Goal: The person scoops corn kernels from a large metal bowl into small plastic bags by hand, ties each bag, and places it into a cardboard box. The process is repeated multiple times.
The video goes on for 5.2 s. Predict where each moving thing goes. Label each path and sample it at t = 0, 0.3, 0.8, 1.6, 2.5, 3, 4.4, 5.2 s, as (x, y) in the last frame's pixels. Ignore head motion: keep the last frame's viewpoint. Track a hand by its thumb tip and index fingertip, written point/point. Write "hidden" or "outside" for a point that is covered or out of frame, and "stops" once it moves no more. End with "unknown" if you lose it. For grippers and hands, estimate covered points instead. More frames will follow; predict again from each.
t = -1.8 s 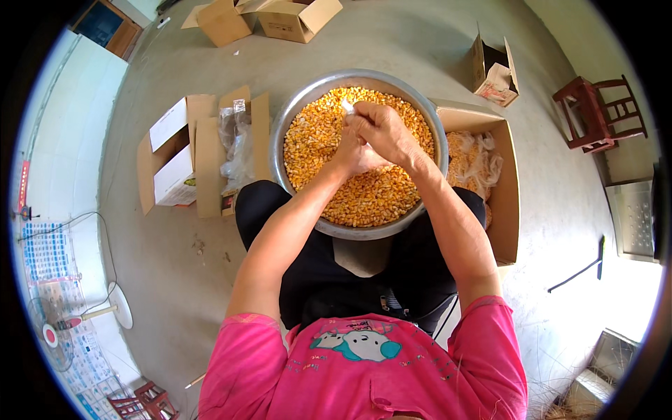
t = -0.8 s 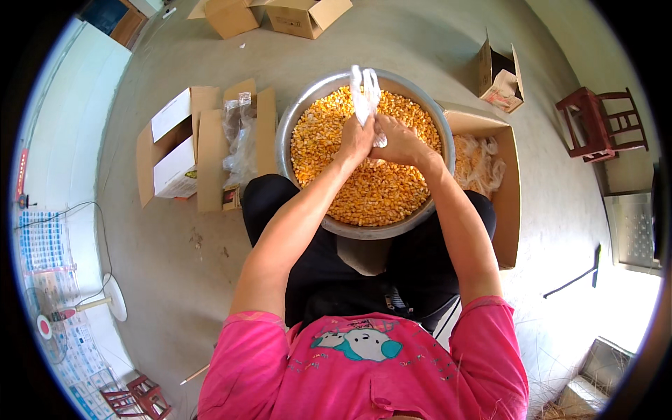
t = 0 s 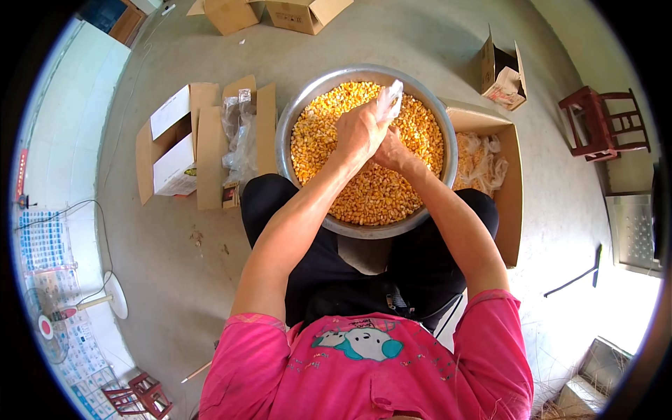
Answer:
clear plastic bag of corn: (378, 147) (367, 161) (358, 156) (363, 170) (364, 158) (365, 156) (369, 147) (498, 219)
left hand: (390, 113)/(384, 107) (377, 103)/(370, 108) (358, 97)/(358, 110) (354, 147)/(369, 129) (356, 125)/(354, 128) (361, 124)/(361, 132) (365, 110)/(352, 112) (355, 113)/(345, 119)
right hand: (357, 155)/(356, 132) (354, 151)/(348, 135) (356, 136)/(354, 136) (361, 145)/(362, 137) (364, 136)/(367, 133) (372, 137)/(376, 135) (385, 129)/(383, 128) (520, 215)/(516, 217)

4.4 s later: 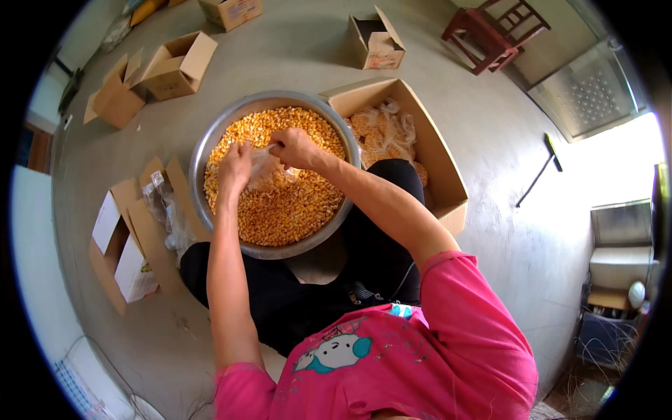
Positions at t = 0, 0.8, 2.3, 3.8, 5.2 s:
clear plastic bag of corn: (269, 172) (420, 168) hidden hidden hidden
clear plastic bag: hidden hidden hidden (173, 212) (147, 196)
left hand: (249, 142)/(243, 149) (243, 149)/(238, 158) (147, 223)/(146, 221) (185, 228)/(181, 226) (133, 186)/(128, 179)
right hand: (272, 149)/(272, 149) (438, 152)/(436, 156) (394, 169)/(389, 171) (349, 152)/(348, 150) (300, 156)/(304, 154)

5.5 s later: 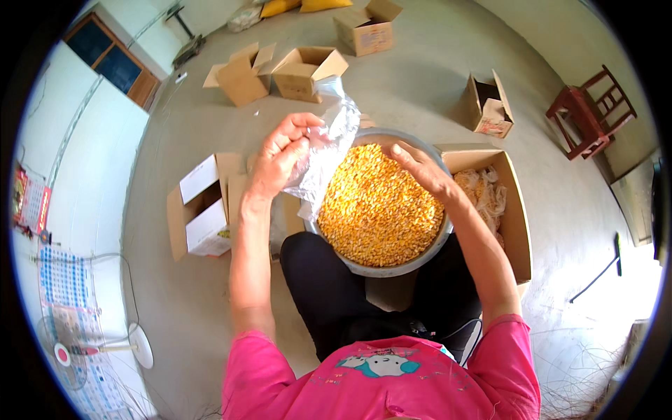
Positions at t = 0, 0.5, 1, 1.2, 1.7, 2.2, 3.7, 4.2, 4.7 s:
clear plastic bag: (326, 147) (384, 146) (372, 168) (370, 170) (403, 170) (410, 181) (401, 183) (386, 167) (408, 156)
left hand: (311, 141)/(318, 123) (361, 143)/(376, 126) (338, 147)/(350, 132) (335, 138)/(334, 124) (396, 163)/(389, 162) (403, 164)/(396, 164) (405, 164)/(394, 141) (361, 146)/(365, 136) (367, 148)/(367, 142)
right hand: (395, 149)/(387, 145) (429, 130)/(449, 118) (401, 161)/(399, 169) (400, 157)/(403, 165) (399, 147)/(396, 158) (400, 151)/(407, 164) (415, 140)/(415, 147) (408, 163)/(410, 155) (443, 130)/(438, 127)

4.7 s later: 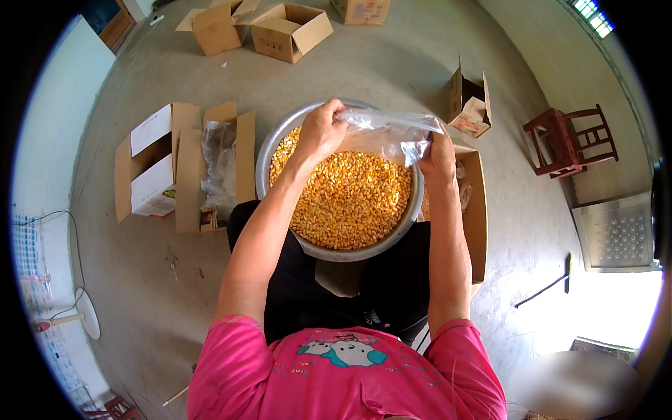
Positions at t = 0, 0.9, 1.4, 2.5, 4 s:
clear plastic bag: (386, 136) (367, 137) (374, 138) (334, 129) (332, 149)
left hand: (344, 119)/(345, 112) (336, 112)/(336, 112) (355, 117)/(350, 126) (297, 105)/(303, 116) (313, 141)/(309, 140)
right hand: (429, 118)/(425, 113) (399, 138)/(402, 130) (355, 154)/(354, 156) (362, 170)/(371, 160) (336, 132)/(338, 137)

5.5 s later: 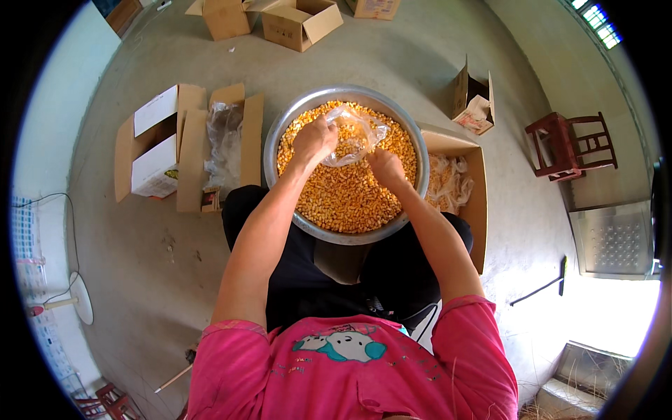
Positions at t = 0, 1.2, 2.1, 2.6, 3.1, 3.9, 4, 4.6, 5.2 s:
clear plastic bag: (351, 134) (335, 137) (347, 140) (339, 136) (337, 140) (333, 141) (328, 140) (342, 138) (344, 140)
left hand: (331, 125)/(324, 122) (315, 126)/(305, 121) (324, 135)/(314, 131) (314, 131)/(311, 125) (326, 144)/(315, 138) (316, 139)/(310, 137) (315, 139)/(308, 136) (321, 138)/(312, 135) (323, 140)/(316, 137)
right hand: (366, 164)/(371, 161) (356, 120)/(349, 139) (348, 182)/(356, 174) (356, 159)/(360, 166) (344, 120)/(339, 130) (334, 121)/(329, 131) (335, 129)/(332, 145) (331, 193)/(339, 186) (328, 190)/(335, 187)

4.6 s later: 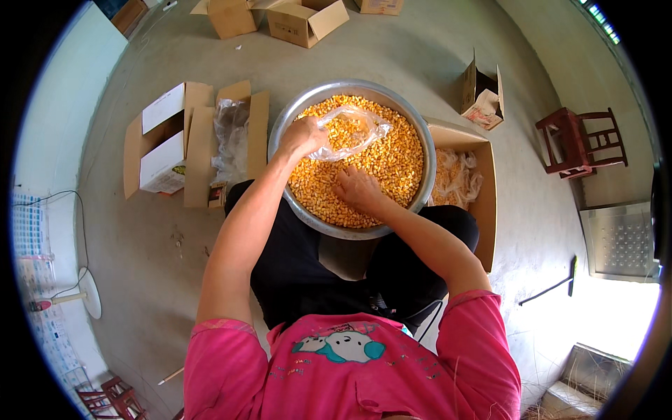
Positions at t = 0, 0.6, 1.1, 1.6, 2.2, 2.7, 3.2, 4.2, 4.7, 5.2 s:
right hand: (338, 187)/(345, 181) (335, 184)/(342, 182) (341, 131)/(343, 147) (356, 108)/(348, 118) (349, 116)/(344, 137) (324, 191)/(331, 182) (318, 194)/(328, 190) (356, 116)/(355, 128) (349, 110)/(340, 120) (351, 173)/(359, 172)

